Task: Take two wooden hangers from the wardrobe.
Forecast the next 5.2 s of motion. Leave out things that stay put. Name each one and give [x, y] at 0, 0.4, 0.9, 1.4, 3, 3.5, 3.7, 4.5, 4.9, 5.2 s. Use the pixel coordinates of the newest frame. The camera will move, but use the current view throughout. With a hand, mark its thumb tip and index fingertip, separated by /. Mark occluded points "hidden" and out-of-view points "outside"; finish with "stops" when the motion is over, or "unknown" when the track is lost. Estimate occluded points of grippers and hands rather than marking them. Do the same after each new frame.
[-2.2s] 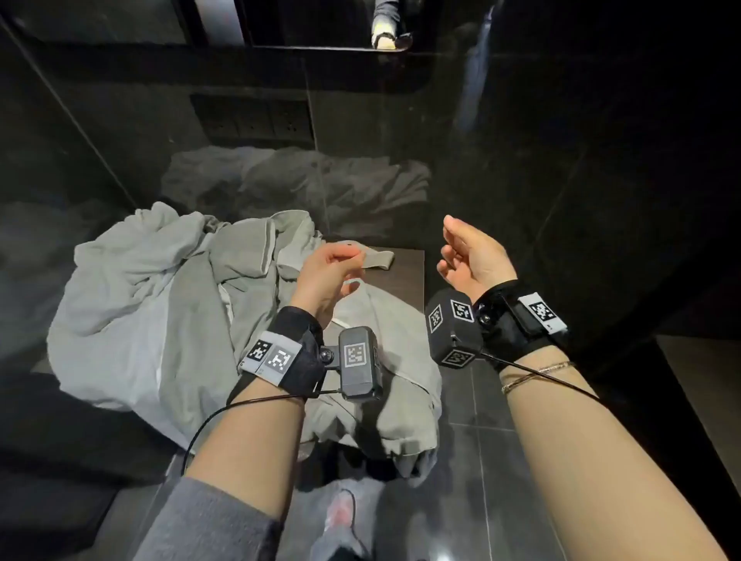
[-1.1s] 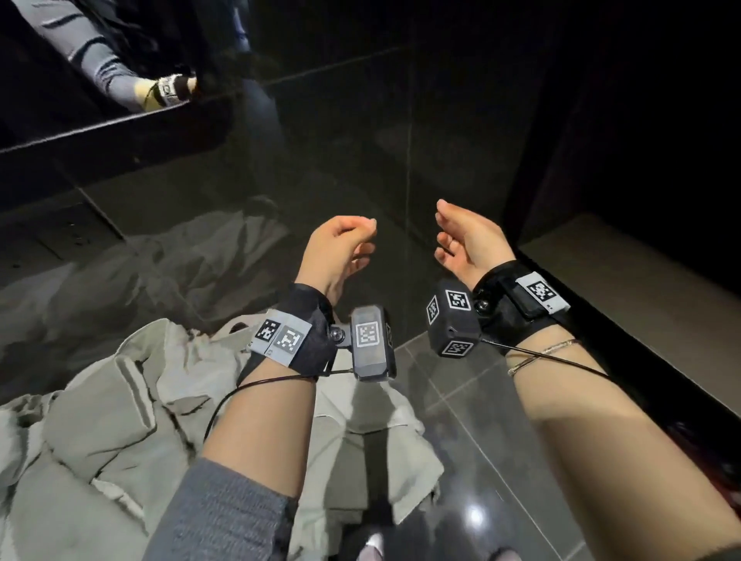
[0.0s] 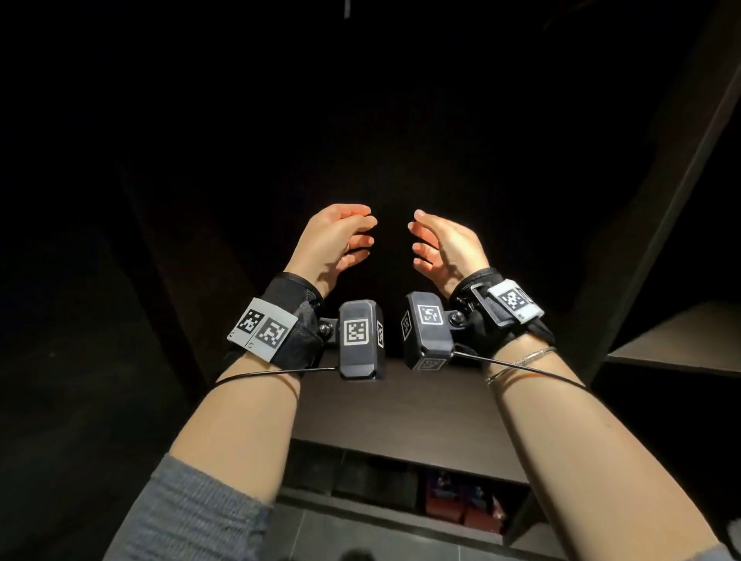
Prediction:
wooden clip hanger: hidden hidden [425, 119] [425, 119] [365, 168] [358, 175] [356, 177] [346, 188] [355, 195] [363, 197]
wooden clip hanger: hidden hidden [439, 133] [439, 133] [395, 191] [395, 191] [395, 192] [395, 194] [406, 198] [415, 200]
left hand: [374, 218]/[372, 208] [388, 205]/[389, 204] [380, 187]/[380, 187] [382, 143]/[374, 142] [359, 135]/[358, 169] unknown
right hand: [412, 211]/[412, 216] [420, 205]/[419, 210] [403, 204]/[401, 207] [399, 179]/[401, 181] [378, 189]/[378, 191] [379, 184]/[385, 192] unknown

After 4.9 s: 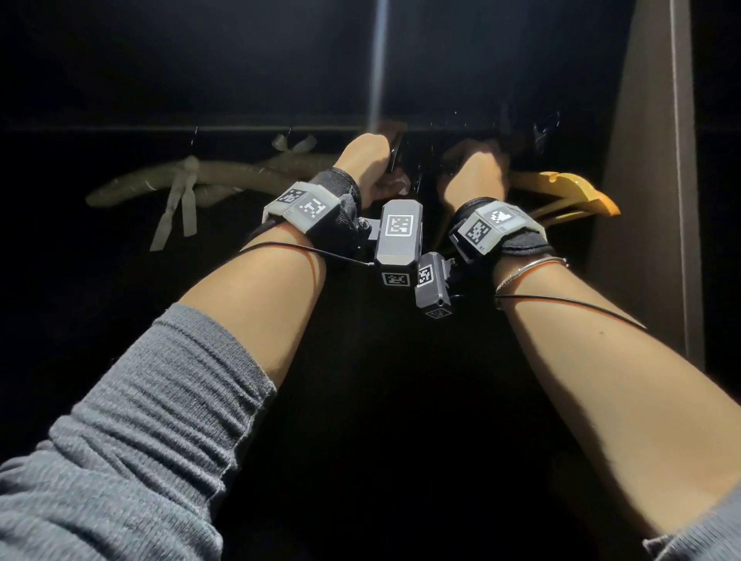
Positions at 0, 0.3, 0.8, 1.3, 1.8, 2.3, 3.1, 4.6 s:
wooden clip hanger: [397, 156] [406, 158] [417, 181] [420, 237] [356, 359] hidden hidden hidden
wooden clip hanger: [454, 160] [465, 162] [465, 181] [466, 237] [432, 358] hidden hidden hidden
left hand: [385, 154]/[405, 154] [398, 146]/[408, 154] [413, 163]/[425, 176] [407, 222]/[423, 240] [341, 331]/[355, 351] outside unknown
right hand: [451, 176]/[454, 157] [460, 181]/[467, 178] [451, 214]/[468, 198] [447, 256]/[459, 228] [426, 362]/[415, 334] outside unknown

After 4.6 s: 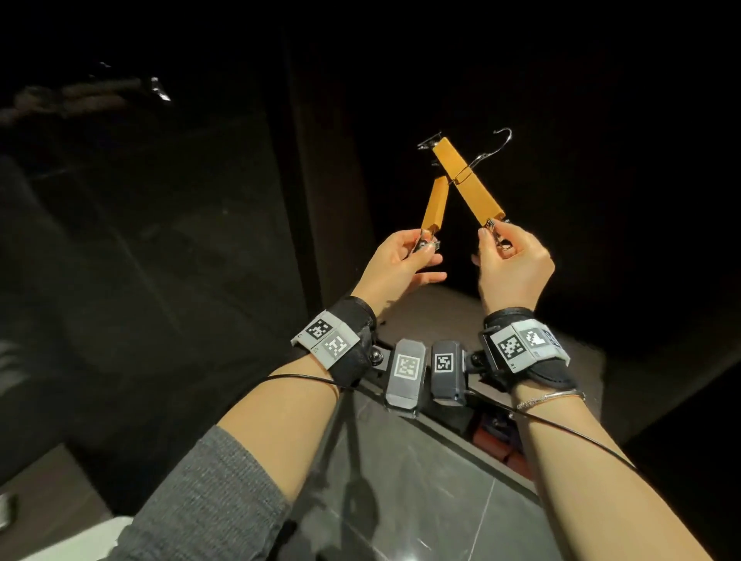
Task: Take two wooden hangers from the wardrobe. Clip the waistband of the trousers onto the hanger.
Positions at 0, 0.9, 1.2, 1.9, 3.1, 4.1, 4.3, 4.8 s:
wooden clip hanger: [435, 206] [389, 215] [390, 221] [377, 220] [377, 234] [349, 217] [354, 177] [355, 93]
wooden clip hanger: [468, 182] [402, 168] [409, 176] [407, 182] [409, 187] [435, 134] [435, 134] [482, 89]
light grey trousers: [81, 544] [81, 544] [81, 544] [81, 544] [81, 544] [81, 544] [81, 544] [508, 269]
left hand: [429, 247]/[429, 237] [402, 260]/[400, 254] [399, 273]/[395, 264] [395, 280]/[386, 269] [384, 227]/[385, 223] [360, 217]/[362, 212] [388, 179]/[370, 170] [460, 76]/[462, 65]
right hand: [486, 229]/[492, 219] [452, 257]/[456, 255] [450, 269]/[450, 266] [438, 270]/[441, 271] [416, 250]/[417, 247] [487, 199]/[489, 195] [515, 169]/[532, 151] [558, 91]/[571, 94]

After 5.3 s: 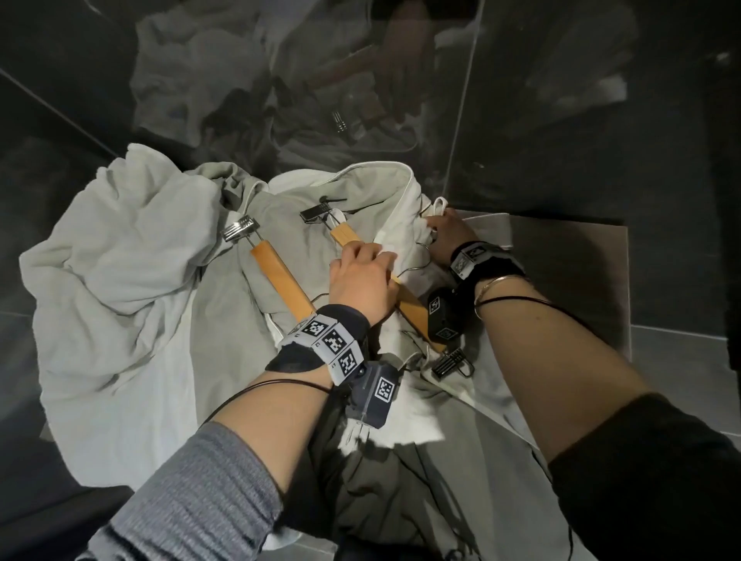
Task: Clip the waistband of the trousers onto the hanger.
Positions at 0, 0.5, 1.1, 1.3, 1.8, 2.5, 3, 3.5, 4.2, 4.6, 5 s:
wooden clip hanger: [391, 287] [405, 278] [454, 405] stops
light grey trousers: [446, 393] [471, 367] [477, 390] [457, 432] [428, 455] [390, 487] [327, 515] [292, 503] [330, 455] [346, 447] [367, 440]
left hand: [393, 277]/[394, 249] [413, 274]/[405, 250] [468, 282]/[432, 225] [417, 299]/[419, 284] [406, 287]/[415, 291] [382, 323]/[389, 322] [292, 321]/[301, 323] [216, 422]/[214, 432] [294, 365]/[284, 386] [288, 342]/[293, 348] [255, 358]/[249, 352]
right hand: [426, 233]/[420, 228] [471, 203]/[459, 188] [470, 247]/[461, 236] [452, 262]/[443, 247] [430, 262]/[422, 245] [397, 301]/[389, 294] [314, 336]/[309, 332] [269, 400]/[264, 393] [302, 345]/[287, 339] [333, 378]/[330, 380] [314, 331]/[295, 331]

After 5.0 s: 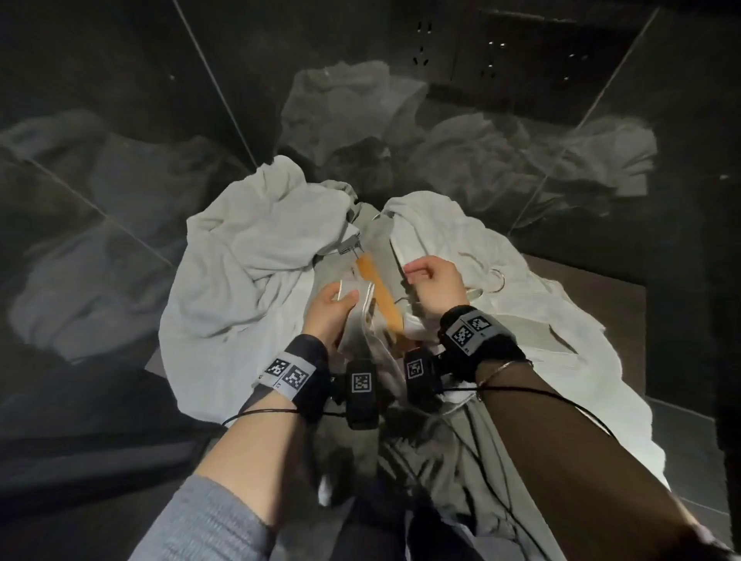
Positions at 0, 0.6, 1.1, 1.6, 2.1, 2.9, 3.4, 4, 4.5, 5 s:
wooden clip hanger: [382, 297] [424, 299] [423, 318] [428, 357] [436, 347] [467, 341] [456, 342] [444, 204] [472, 184] [421, 237]
light grey trousers: [452, 399] [478, 411] [467, 425] [468, 460] [453, 452] [467, 457] [466, 453] [459, 436] [479, 444] [483, 439]
left hand: [359, 289]/[351, 281] [385, 302]/[382, 309] [393, 271]/[388, 265] [413, 316]/[410, 298] [366, 303]/[371, 306] [417, 313]/[402, 290] [414, 303]/[407, 297] [347, 242]/[367, 254] [359, 233]/[376, 249] [333, 269]/[348, 287]
right hand: [421, 276]/[402, 272] [419, 293]/[421, 289] [410, 302]/[398, 287] [417, 294]/[409, 277] [427, 270]/[424, 272] [421, 281]/[422, 276] [413, 293]/[412, 283] [436, 347]/[405, 408] [506, 352]/[496, 359] [644, 257]/[635, 251]

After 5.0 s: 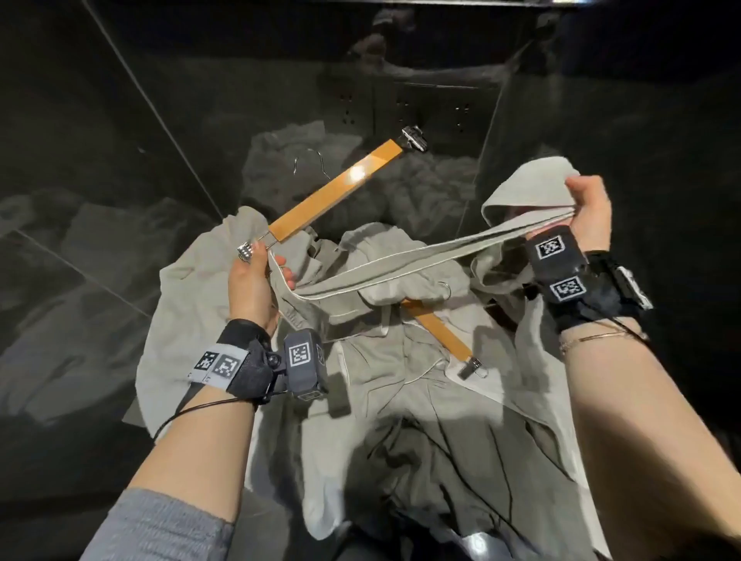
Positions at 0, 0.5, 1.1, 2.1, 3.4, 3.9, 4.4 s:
wooden clip hanger: [336, 190] [356, 266] [377, 255] stops
light grey trousers: [428, 387] [439, 392] [437, 387] [422, 386] [460, 374] [463, 375] [449, 365]
left hand: [255, 241]/[276, 258] [290, 292]/[305, 307] [400, 278]/[394, 320] [398, 338]/[390, 341] [400, 338]/[404, 322] [399, 321]/[399, 325] [412, 311]/[407, 317]
right hand: [564, 179]/[552, 173] [531, 217]/[504, 235] [385, 335]/[379, 322] [446, 285]/[437, 281] [428, 342]/[426, 345] [438, 325]/[456, 328] [404, 341]/[420, 326]

